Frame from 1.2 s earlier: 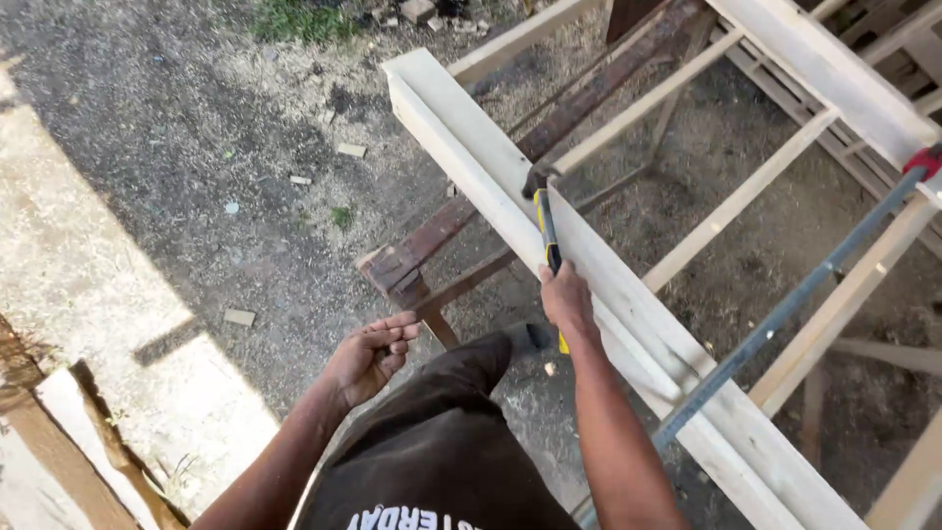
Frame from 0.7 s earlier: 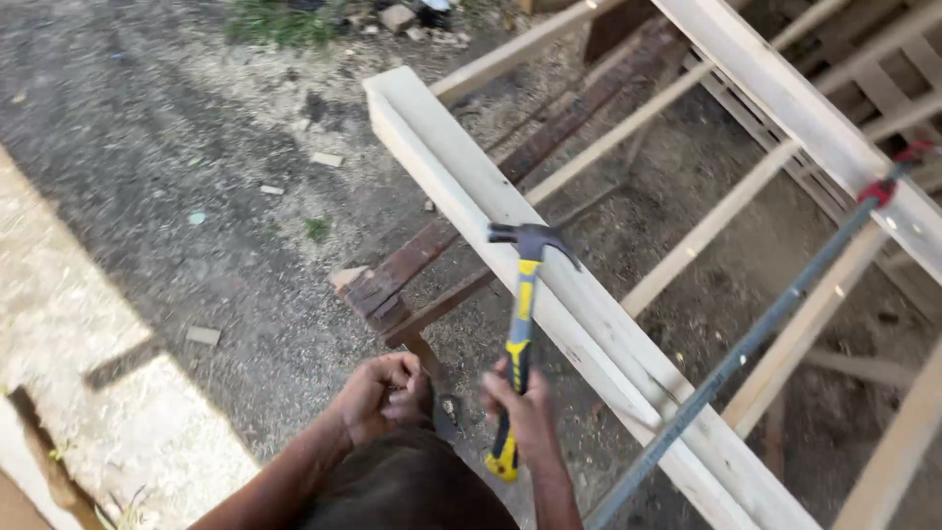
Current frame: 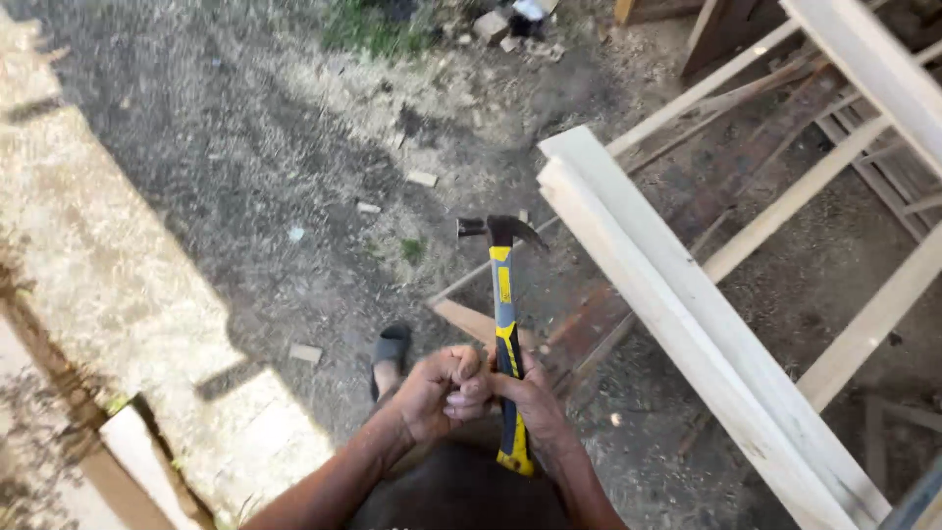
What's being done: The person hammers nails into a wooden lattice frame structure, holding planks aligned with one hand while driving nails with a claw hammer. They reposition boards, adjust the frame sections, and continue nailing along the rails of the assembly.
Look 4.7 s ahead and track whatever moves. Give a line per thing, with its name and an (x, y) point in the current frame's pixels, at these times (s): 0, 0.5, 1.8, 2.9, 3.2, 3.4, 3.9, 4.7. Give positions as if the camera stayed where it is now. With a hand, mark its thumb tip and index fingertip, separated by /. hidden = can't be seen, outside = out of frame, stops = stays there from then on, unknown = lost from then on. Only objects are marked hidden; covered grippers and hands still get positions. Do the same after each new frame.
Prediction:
claw hammer with yellow and black handle: (506, 327) (491, 218) (639, 138) (622, 138) (579, 217) (576, 257) (612, 183) (612, 201)
left hand: (470, 373)/(460, 376) (374, 234)/(386, 243) (574, 162)/(576, 165) (569, 178)/(575, 182) (658, 236)/(652, 248) (583, 117)/(575, 137) (580, 149)/(561, 162) (579, 150)/(565, 162)
right hand: (488, 374)/(493, 357) (466, 280)/(481, 272) (581, 210)/(588, 217) (567, 172)/(557, 203) (520, 253)/(512, 278) (523, 312)/(504, 310) (565, 233)/(555, 247) (565, 252)/(561, 264)

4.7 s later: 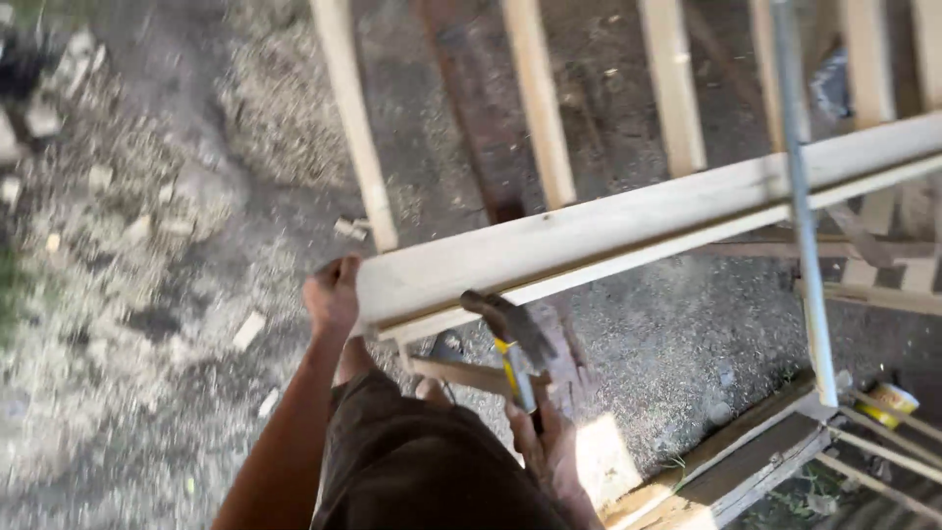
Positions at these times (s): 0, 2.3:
claw hammer with yellow and black handle: (518, 375) (546, 248)
left hand: (358, 255)/(357, 264) outside
right hand: (522, 401)/(521, 392) (514, 132)/(558, 142)

